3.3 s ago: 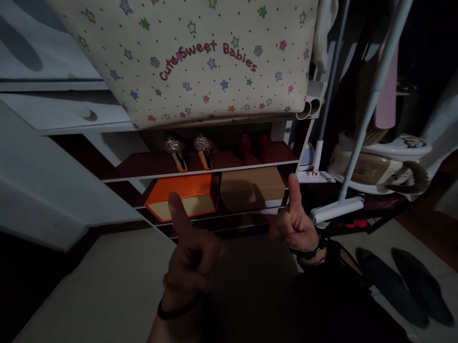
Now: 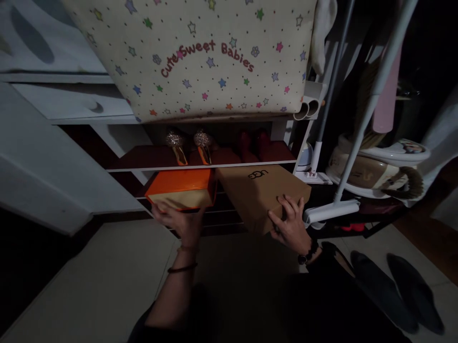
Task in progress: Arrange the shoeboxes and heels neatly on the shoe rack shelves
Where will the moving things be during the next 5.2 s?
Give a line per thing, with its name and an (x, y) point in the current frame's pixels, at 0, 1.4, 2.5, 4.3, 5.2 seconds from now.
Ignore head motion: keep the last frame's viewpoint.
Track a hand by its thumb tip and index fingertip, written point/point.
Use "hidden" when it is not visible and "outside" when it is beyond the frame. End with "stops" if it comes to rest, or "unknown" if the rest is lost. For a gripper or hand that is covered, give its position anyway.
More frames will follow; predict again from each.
orange shoebox: (180, 188) (154, 192) (152, 182) stops
brown UGG shoebox: (263, 193) (256, 186) (257, 182) stops
glittery high heel: (176, 145) (176, 145) (176, 145) hidden (146, 160)
glittery high heel: (203, 145) (203, 145) (203, 145) (192, 144) (197, 152)
dark red high heel: (244, 145) (244, 145) (229, 144) (239, 150) (239, 150)
left hand: (210, 204)/(180, 195) (150, 225)/(132, 197) (240, 139)/(232, 140) unknown
right hand: (274, 225)/(265, 213) (264, 213)/(261, 191) (261, 152)/(257, 136) (197, 154)/(195, 137) (192, 161)/(186, 158)

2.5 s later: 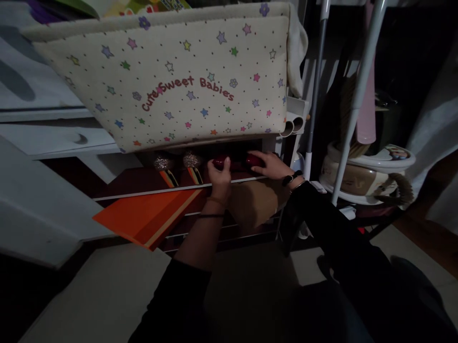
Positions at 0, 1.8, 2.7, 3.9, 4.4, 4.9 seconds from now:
glittery high heel: (165, 169) hidden (134, 186) (142, 185) stops
glittery high heel: (192, 166) (181, 166) (187, 174) (193, 171) stops
dark red high heel: (220, 163) (230, 168) stops
right hand: (252, 168)/(247, 152) (188, 176)/(185, 159) (182, 184)/(176, 180) (227, 264)/(233, 270) (245, 277)/(245, 286) (252, 271)/(257, 276)

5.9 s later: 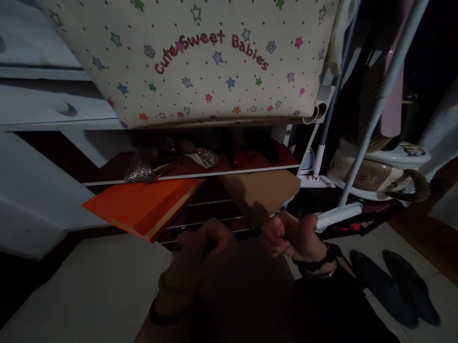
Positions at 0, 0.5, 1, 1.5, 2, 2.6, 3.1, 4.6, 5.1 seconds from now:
brown UGG shoebox: (260, 194) (260, 194) (260, 194) (260, 194) (260, 194) (260, 194) (257, 200) (259, 220) (255, 210)
left hand: (188, 221)/(210, 254) (183, 229)/(211, 263) (195, 225)/(215, 267) (198, 227)/(216, 270) (199, 227)/(218, 270) (227, 205)/(224, 224) (229, 213)/(244, 210) (227, 222)/(239, 219) (217, 219)/(231, 213)
right hand: (304, 207)/(285, 239) (312, 207)/(292, 248) (303, 206)/(288, 252) (298, 207)/(287, 254) (297, 208)/(287, 256) (289, 205)/(279, 200) (261, 233)/(260, 202) (276, 271)/(269, 275) (254, 249)/(236, 245)

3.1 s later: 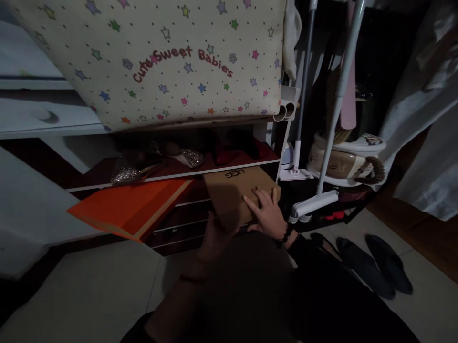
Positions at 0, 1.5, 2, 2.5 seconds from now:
brown UGG shoebox: (240, 195) (241, 212) (238, 204) (227, 196)
left hand: (215, 210)/(230, 206) (212, 218)/(225, 215) (203, 216)/(217, 210) (191, 207)/(203, 199)
right hand: (246, 226)/(243, 197) (258, 256)/(249, 257) (238, 240)/(220, 236) (252, 204)/(262, 182)

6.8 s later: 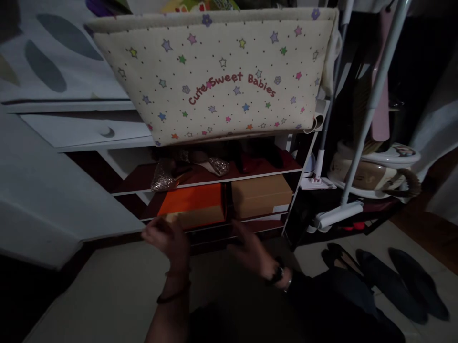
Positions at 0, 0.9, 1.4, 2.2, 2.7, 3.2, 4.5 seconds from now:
dark red high heel: (249, 163) (250, 162) (255, 152) (253, 157) stops
left hand: (175, 217)/(165, 216) (254, 164)/(248, 162) (259, 153)/(256, 145) (257, 170)/(247, 147) (234, 180)/(223, 162) (174, 182)/(159, 186) unknown
right hand: (230, 242)/(230, 216) (279, 162)/(273, 149) (268, 152)/(273, 141) (266, 168)/(273, 146) (257, 176)/(251, 161) (217, 170)/(204, 169) (220, 174)/(226, 151)

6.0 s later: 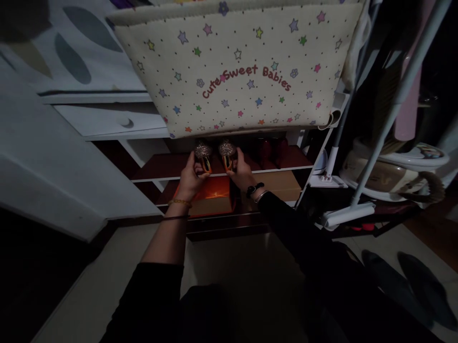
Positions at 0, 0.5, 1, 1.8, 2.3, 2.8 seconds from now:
left hand: (210, 174)/(194, 150) (210, 185)/(196, 170) (262, 226)/(260, 216) (245, 242)/(227, 194) (244, 240)/(236, 193) (248, 247)/(237, 197)
right hand: (228, 172)/(237, 147) (234, 188)/(242, 160) (260, 223)/(257, 215) (286, 231)/(285, 187) (286, 231)/(286, 186) (289, 235)/(278, 191)

